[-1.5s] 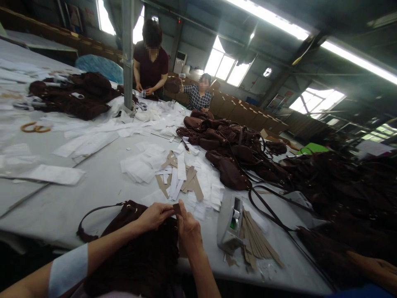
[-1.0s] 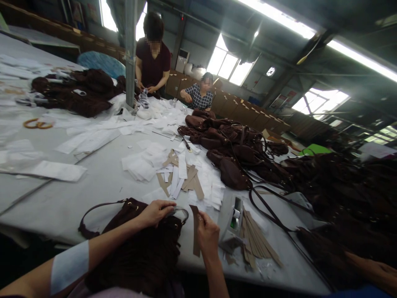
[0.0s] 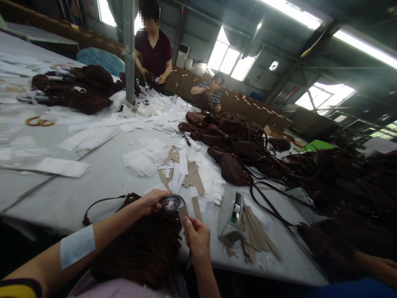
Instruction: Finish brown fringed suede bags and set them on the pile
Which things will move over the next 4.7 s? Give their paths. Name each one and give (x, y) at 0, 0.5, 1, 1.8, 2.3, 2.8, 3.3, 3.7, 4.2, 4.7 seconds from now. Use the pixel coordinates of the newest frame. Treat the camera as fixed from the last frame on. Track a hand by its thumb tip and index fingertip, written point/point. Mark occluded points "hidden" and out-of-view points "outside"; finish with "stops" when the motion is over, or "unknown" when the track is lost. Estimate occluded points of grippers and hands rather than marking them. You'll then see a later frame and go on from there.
brown fringed suede bag: (141, 244) (140, 245) (140, 244) (150, 245) (152, 247) (151, 249) (150, 247) (146, 249) (142, 244) (137, 246)
coiled strap in white wrapping: (172, 204) (177, 206) (181, 207) (187, 209) (187, 210) (186, 212) (183, 211) (179, 204) (180, 205) (178, 212)
cardboard strip with white backing: (184, 219) (175, 220) (171, 233) (177, 236) (177, 209) (180, 213) (181, 217) (177, 219) (176, 221) (184, 207)
left hand: (174, 190)/(170, 199) (178, 194)/(174, 198) (181, 202)/(179, 200) (185, 204)/(186, 200) (184, 207)/(181, 198) (183, 209)/(181, 194) (180, 202)/(178, 195) (179, 194)/(175, 199) (180, 198)/(177, 202) (181, 205)/(177, 208)
right hand: (188, 215)/(185, 218) (175, 208)/(173, 218) (176, 206)/(172, 211) (181, 211)/(180, 209) (179, 205)/(178, 208) (179, 208)/(177, 213) (180, 213)/(179, 213) (203, 208)/(194, 209) (192, 205)/(189, 195) (191, 208)/(187, 204)

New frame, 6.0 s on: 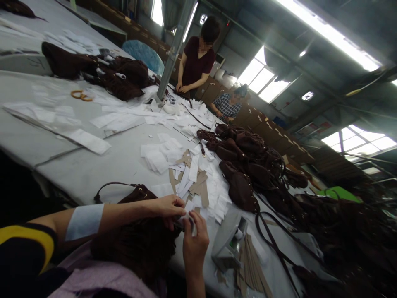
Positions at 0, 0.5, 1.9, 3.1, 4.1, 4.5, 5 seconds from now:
coiled strap in white wrapping: (182, 221) (177, 216) hidden (176, 215) (176, 219) (183, 220) (183, 221)
cardboard strip with white backing: (188, 218) (182, 217) hidden (182, 210) (181, 212) (184, 214) (185, 216)
left hand: (187, 214)/(183, 216) (184, 207)/(181, 218) (185, 223)/(188, 220) (181, 205)/(179, 209) (183, 206)/(176, 214) (186, 209)/(181, 214) (187, 212)/(181, 216)
right hand: (188, 219)/(190, 213) (182, 222)/(183, 210) (182, 229)/(183, 207) (188, 215)/(182, 208) (184, 212)/(184, 206) (187, 219)/(182, 226) (185, 221)/(180, 226)

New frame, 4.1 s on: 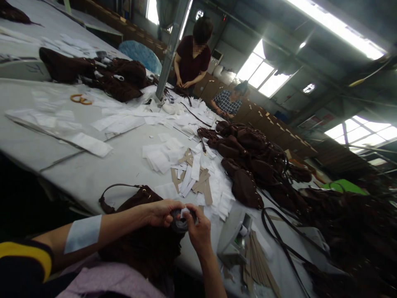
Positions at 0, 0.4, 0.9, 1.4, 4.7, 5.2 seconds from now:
coiled strap in white wrapping: (181, 219) (187, 219) (188, 221) (187, 221) (180, 211) (179, 211)
left hand: (186, 206)/(180, 214) (189, 209)/(185, 214) (190, 212)/(185, 215) (188, 211)/(184, 214) (189, 215)/(183, 209) unknown
right hand: (187, 212)/(187, 206) (191, 218)/(186, 226) (189, 221)/(184, 226) (189, 223)/(183, 225) (181, 212)/(181, 206) unknown

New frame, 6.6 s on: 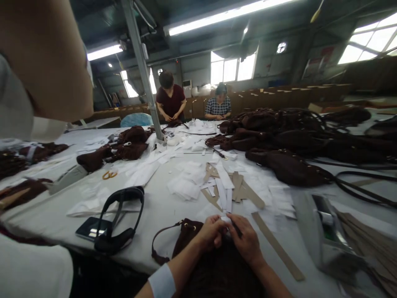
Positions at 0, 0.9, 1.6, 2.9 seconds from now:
brown fringed suede bag: (210, 263) (222, 280) (220, 277) (212, 286)
coiled strap in white wrapping: (226, 223) (234, 238) (233, 236) (230, 233)
cardboard strip with white backing: (226, 219) (227, 228) (226, 226) (229, 228)
piece of clear tape: hidden hidden (351, 246) (232, 230)
left hand: (228, 222)/(226, 224) (226, 227)/(224, 229) (226, 226)/(224, 228) (233, 233)/(230, 232)
right hand: (230, 224)/(226, 216) (394, 255)/(374, 259) (361, 255)/(358, 257) (232, 229)/(230, 233)

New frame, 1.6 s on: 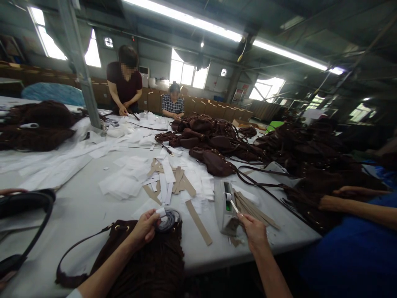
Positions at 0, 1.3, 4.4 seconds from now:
brown fringed suede bag: (148, 261) (140, 272) (130, 297)
coiled strap in white wrapping: (166, 220) (164, 217) (165, 231)
cardboard strip with white backing: (161, 213) (164, 213) (159, 227)
piece of clear tape: (235, 208) (165, 215) hidden
left hand: (161, 213)/(159, 215) (165, 217)/(164, 217) (152, 229)/(156, 225)
right hand: (238, 212)/(237, 213) (164, 214)/(163, 218) (153, 236)/(151, 252)

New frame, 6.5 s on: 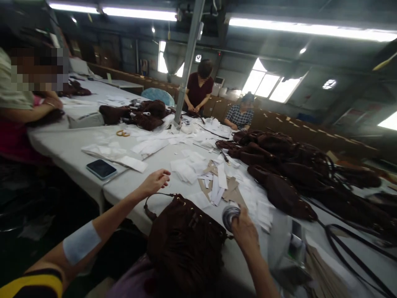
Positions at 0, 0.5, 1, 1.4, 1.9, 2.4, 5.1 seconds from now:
brown fringed suede bag: (185, 244) (180, 236) (178, 228) (185, 228) (194, 234) (185, 245) hidden
left hand: (170, 177)/(170, 175) (151, 201)/(146, 200) (161, 174)/(171, 168) (187, 167)/(186, 175) (188, 151)/(193, 150) unknown
right hand: (236, 214)/(238, 204) (200, 215)/(204, 204) (195, 221)/(197, 211) (197, 223)/(198, 214) (196, 234)/(200, 222) (194, 233)/(197, 223) unknown

